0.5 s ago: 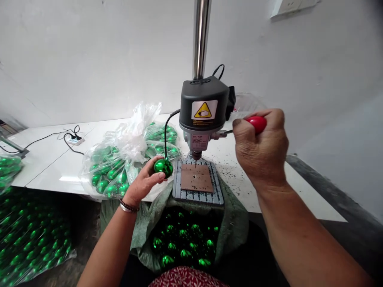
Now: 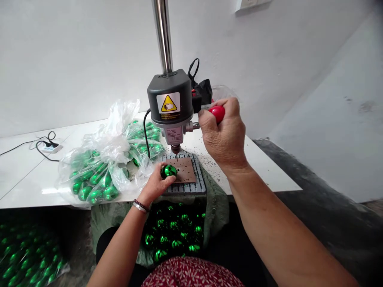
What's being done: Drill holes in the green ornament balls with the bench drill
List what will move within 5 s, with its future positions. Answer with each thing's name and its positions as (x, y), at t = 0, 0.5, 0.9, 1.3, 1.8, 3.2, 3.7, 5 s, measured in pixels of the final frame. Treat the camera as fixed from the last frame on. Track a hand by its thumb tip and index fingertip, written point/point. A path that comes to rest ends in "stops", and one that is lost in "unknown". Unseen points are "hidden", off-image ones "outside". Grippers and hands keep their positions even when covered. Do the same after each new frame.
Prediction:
drill feed lever with red knob: (216, 114) (216, 114) (217, 113) (219, 121) (220, 126) (221, 119) (220, 130) (220, 106)
shiny green ornament ball: (169, 172) (173, 167) (177, 165) (178, 165) (178, 165) (179, 167) (179, 167) (172, 174)
left hand: (174, 177)/(169, 166) (177, 172)/(172, 159) (182, 172)/(178, 158) (183, 172)/(180, 158) (183, 172)/(180, 159) (185, 174)/(178, 159) (184, 175)/(180, 161) (178, 181)/(174, 168)
right hand: (201, 109)/(209, 111) (202, 108)/(208, 111) (204, 111)/(210, 112) (204, 117)/(211, 119) (207, 123)/(213, 124) (207, 118)/(214, 117) (207, 128)/(213, 128) (205, 104)/(213, 106)

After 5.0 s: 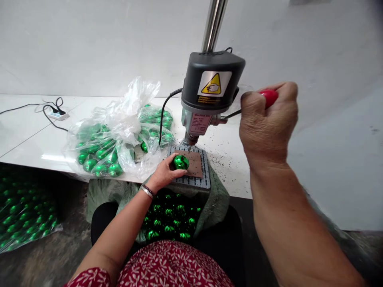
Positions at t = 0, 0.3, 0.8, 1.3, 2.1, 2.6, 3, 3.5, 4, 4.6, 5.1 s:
drill feed lever with red knob: (267, 98) (265, 98) (266, 99) (268, 102) (263, 99) (262, 99) (263, 99) (263, 100) (261, 118) (262, 127) (255, 144)
shiny green ornament ball: (181, 163) (172, 176) (163, 196) hidden hidden hidden hidden hidden hidden hidden hidden
shiny green ornament ball: hidden hidden hidden hidden (176, 163) (183, 155) (185, 156) (187, 157) (187, 158) stops
left hand: (186, 172)/(184, 159) (176, 183)/(174, 168) (161, 193)/(160, 177) unknown
right hand: (248, 93)/(256, 97) (247, 95)/(255, 96) (246, 98)/(255, 98) (246, 100)/(256, 99) (242, 96)/(254, 99) (242, 94)/(252, 99) (244, 95)/(256, 98) (245, 95)/(256, 99) (247, 113)/(254, 118) (242, 124)/(250, 126) (237, 138)/(243, 139)

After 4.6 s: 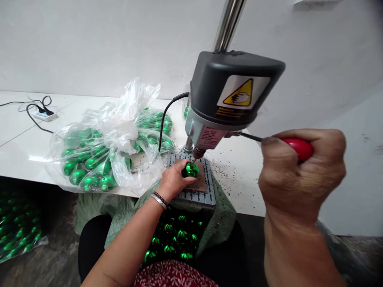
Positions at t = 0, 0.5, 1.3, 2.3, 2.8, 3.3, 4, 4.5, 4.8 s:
drill feed lever with red knob: (296, 149) (282, 167) (304, 122) (302, 118) (303, 121) (296, 120) (296, 120) (297, 122) (298, 122)
shiny green ornament ball: hidden hidden hidden hidden (138, 153) (175, 174) (182, 166) (188, 168) (190, 167)
left hand: (194, 179)/(191, 163) (194, 179)/(191, 163) (194, 180)/(190, 166) (142, 151)/(144, 141) (144, 158)/(139, 146) (181, 177)/(175, 163) (186, 172)/(182, 158) (188, 177)/(188, 158) (193, 172)/(189, 158)
right hand: (267, 142)/(275, 145) (257, 158)/(263, 159) (280, 117)/(284, 123) (269, 112)/(284, 116) (270, 116)/(285, 118) (268, 115)/(284, 118) (270, 112)/(286, 117) (274, 113)/(289, 119) (266, 115)/(287, 119)

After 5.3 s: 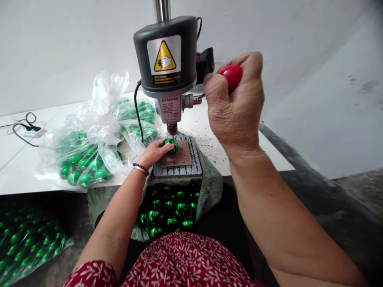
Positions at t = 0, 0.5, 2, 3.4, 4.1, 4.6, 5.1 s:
drill feed lever with red knob: (230, 78) (229, 78) (224, 121) (233, 68) (234, 67) (232, 70) (228, 72)
shiny green ornament ball: (171, 147) (172, 147) (175, 150) (156, 210) hidden hidden hidden
left hand: (173, 145)/(173, 141) (176, 149)/(175, 142) (180, 157)/(176, 142) (141, 166)/(145, 157) (149, 145)/(150, 139) (127, 154)/(132, 146) unknown
right hand: (209, 77)/(223, 77) (209, 77)/(224, 77) (209, 116)/(217, 116) (212, 68)/(221, 69) (208, 59)/(222, 70) (208, 67)/(220, 70) (207, 68)/(219, 70)

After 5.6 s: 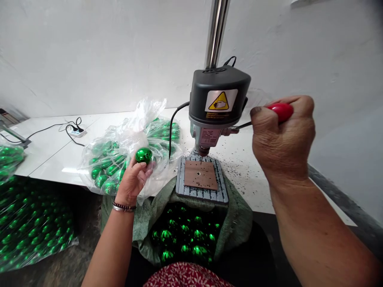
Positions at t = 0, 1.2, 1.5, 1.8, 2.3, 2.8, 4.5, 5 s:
drill feed lever with red knob: (279, 112) (279, 112) (279, 112) (279, 111) (288, 110) (282, 136) hidden hidden
shiny green ornament ball: (143, 156) (193, 167) (197, 168) (199, 169) (200, 170) (200, 171) hidden hidden
left hand: (145, 160)/(145, 152) (196, 174)/(193, 160) (199, 175)/(197, 160) (202, 175)/(198, 162) (203, 176)/(199, 163) (203, 177)/(199, 164) (159, 177)/(164, 171) (143, 162)/(143, 157)
right hand: (255, 108)/(267, 110) (259, 106)/(272, 110) (256, 106)/(273, 110) (254, 108)/(271, 111) (266, 100)/(274, 116) (265, 129)/(265, 136) unknown

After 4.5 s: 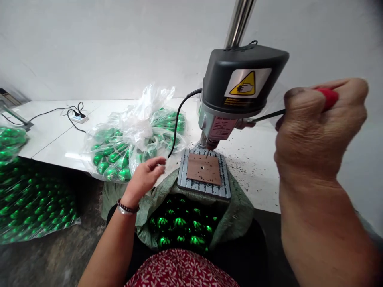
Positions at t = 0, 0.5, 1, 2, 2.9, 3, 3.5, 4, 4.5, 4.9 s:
drill feed lever with red knob: hidden hidden hidden (319, 104) (321, 98) (320, 89) (321, 78) (325, 84) (326, 98) (309, 135)
shiny green ornament ball: hidden hidden (156, 152) (194, 176) (195, 160) (195, 159) (201, 160) (203, 163) stops
left hand: (162, 167)/(167, 161) (146, 150)/(146, 146) (152, 153)/(157, 148) (189, 175)/(190, 169) (200, 160)/(194, 155) (201, 160)/(195, 155) (204, 167)/(199, 155) (207, 171)/(202, 157) stops

